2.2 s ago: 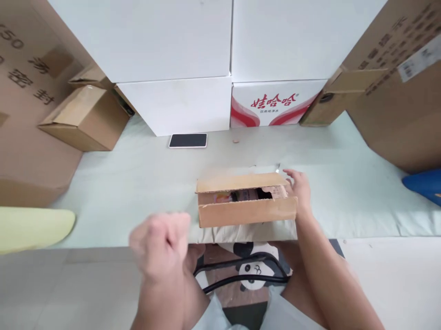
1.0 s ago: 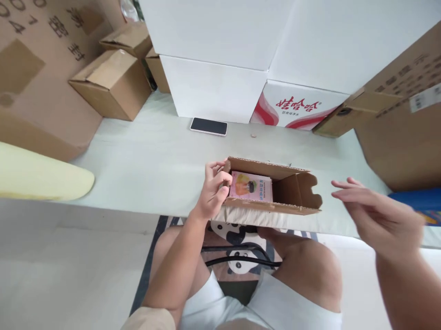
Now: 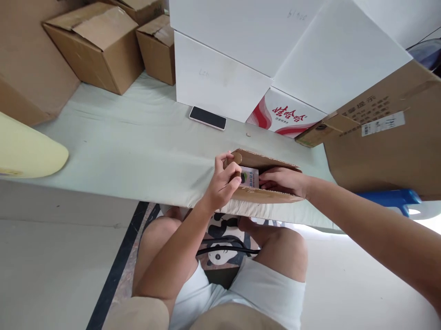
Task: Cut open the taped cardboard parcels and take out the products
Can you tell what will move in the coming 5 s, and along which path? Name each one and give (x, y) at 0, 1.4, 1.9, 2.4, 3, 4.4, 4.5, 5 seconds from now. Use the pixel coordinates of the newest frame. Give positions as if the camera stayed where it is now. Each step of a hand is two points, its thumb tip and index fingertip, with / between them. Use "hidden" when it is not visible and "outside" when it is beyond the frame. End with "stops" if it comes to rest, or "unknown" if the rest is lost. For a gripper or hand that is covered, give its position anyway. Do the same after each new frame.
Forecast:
pink product box: (251, 178) (264, 175) (296, 209) (351, 269) (253, 274) (324, 166) (319, 166) (316, 157)
left hand: (238, 177)/(238, 181) (247, 176)/(245, 178) (249, 174)/(249, 177) (298, 247)/(282, 211) (241, 293)/(234, 243) (231, 151)/(226, 159) (232, 151)/(226, 159) (229, 151)/(222, 159)
right hand: (255, 179)/(257, 180) (261, 177)/(267, 182) unknown

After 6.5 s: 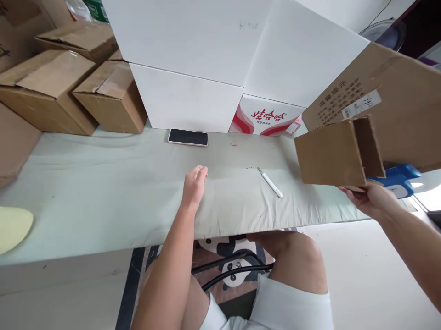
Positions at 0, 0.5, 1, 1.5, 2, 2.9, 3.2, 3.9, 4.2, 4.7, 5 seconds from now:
brown cardboard parcel: (338, 154) (314, 135) (307, 128) (300, 122) (299, 128) stops
brown cardboard parcel: (114, 96) (114, 96) (114, 96) (114, 96) (114, 96) (110, 106) (118, 138) (238, 177) (240, 175) (245, 177) (263, 186)
white utility knife: (271, 183) (271, 183) (271, 183) (271, 183) (271, 183) (271, 183) (271, 183) (268, 180) (267, 178) (277, 175) (315, 159)
left hand: (207, 170)/(202, 179) (205, 169)/(198, 179) (209, 168)/(203, 179) (209, 168)/(203, 178) (194, 167)/(188, 181) (144, 173)/(141, 193) (110, 181)/(117, 188) (213, 172)/(207, 155) (214, 175)/(206, 155) (218, 177)/(210, 159) (236, 188)/(224, 167)
right hand: (351, 186)/(349, 178) (328, 139)/(325, 144) unknown

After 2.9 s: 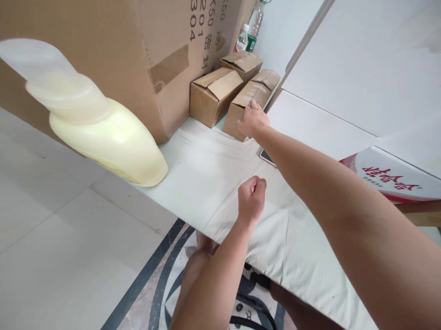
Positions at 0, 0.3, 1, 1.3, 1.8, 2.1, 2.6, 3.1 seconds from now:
brown cardboard parcel: (245, 110) (246, 138) (347, 231) (347, 229) (354, 235) (393, 268) (405, 272) (403, 274)
white utility knife: (359, 261) (359, 261) (359, 251) (359, 246) (378, 252) outside outside outside
left hand: (264, 178)/(254, 194) (240, 172)/(240, 179) (331, 213)/(318, 188) (322, 214)/(314, 187) (327, 219)/(319, 193) (354, 247)/(331, 210) (365, 257)/(342, 219) (363, 265)/(343, 220)
right hand: (239, 122)/(240, 112) (262, 167)/(261, 145) (374, 263)/(371, 241) (392, 259)/(380, 248) (399, 258)/(399, 241) outside outside (431, 328)/(424, 308)

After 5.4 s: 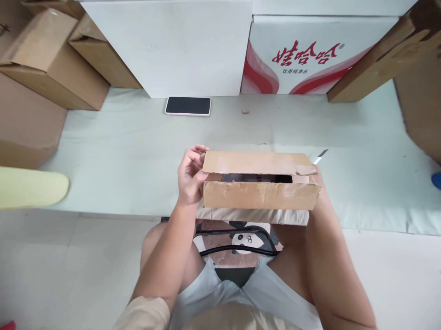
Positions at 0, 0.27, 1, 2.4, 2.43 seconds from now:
brown cardboard parcel: (260, 181) (260, 180) (257, 189) (266, 194) (265, 194)
left hand: (212, 174)/(199, 167) (200, 169)/(208, 175) (177, 215)/(210, 196) (207, 230)/(204, 212) (205, 229)/(202, 212)
right hand: (290, 172)/(291, 173) (304, 166)/(302, 168) (347, 201)/(288, 193) unknown

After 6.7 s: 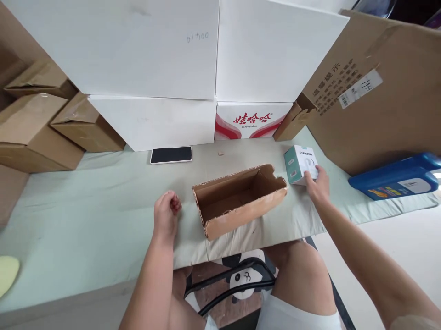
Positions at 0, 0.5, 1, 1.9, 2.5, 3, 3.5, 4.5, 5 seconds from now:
brown cardboard parcel: (239, 201) (239, 201) (239, 201) (239, 201) (239, 202) (313, 157) (308, 145) (295, 134) (287, 137)
white and teal product box: (301, 165) (291, 143) (285, 131) (276, 134) (276, 134) (276, 134) (276, 134) hidden hidden
left hand: (174, 193)/(170, 204) (179, 190)/(172, 202) (178, 187)/(170, 199) (170, 197)/(166, 207) (181, 197)/(182, 189) (183, 194)/(187, 196) (180, 191)/(188, 196) (176, 190)/(187, 198) (157, 198)/(172, 202)
right hand: (305, 170)/(315, 164) (297, 148)/(305, 144) (288, 136)/(296, 131) (267, 156)/(266, 152) (269, 199)/(271, 190) (338, 178)/(340, 169) (330, 157)/(334, 154) (306, 143)/(309, 137) (213, 105)/(216, 106)

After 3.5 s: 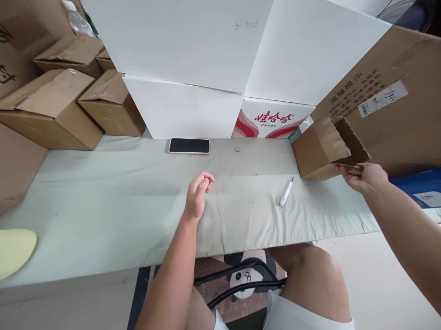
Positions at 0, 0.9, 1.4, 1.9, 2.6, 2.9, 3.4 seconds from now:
brown cardboard parcel: (329, 148) (320, 136) stops
brown cardboard parcel: (112, 103) (112, 103) (112, 103) (112, 103) (110, 112) (101, 131) (190, 207)
left hand: (208, 178)/(213, 185) (205, 177)/(212, 186) (188, 182)/(198, 188) (167, 178)/(181, 188) (122, 188)/(139, 199) (117, 194)/(131, 204) (153, 192)/(156, 177)
right hand: (352, 162)/(357, 159) (330, 146)/(332, 141) (242, 99)/(245, 99) (224, 119)/(225, 124) (112, 129)/(111, 108) (120, 150)/(111, 126) (257, 197)/(256, 182)

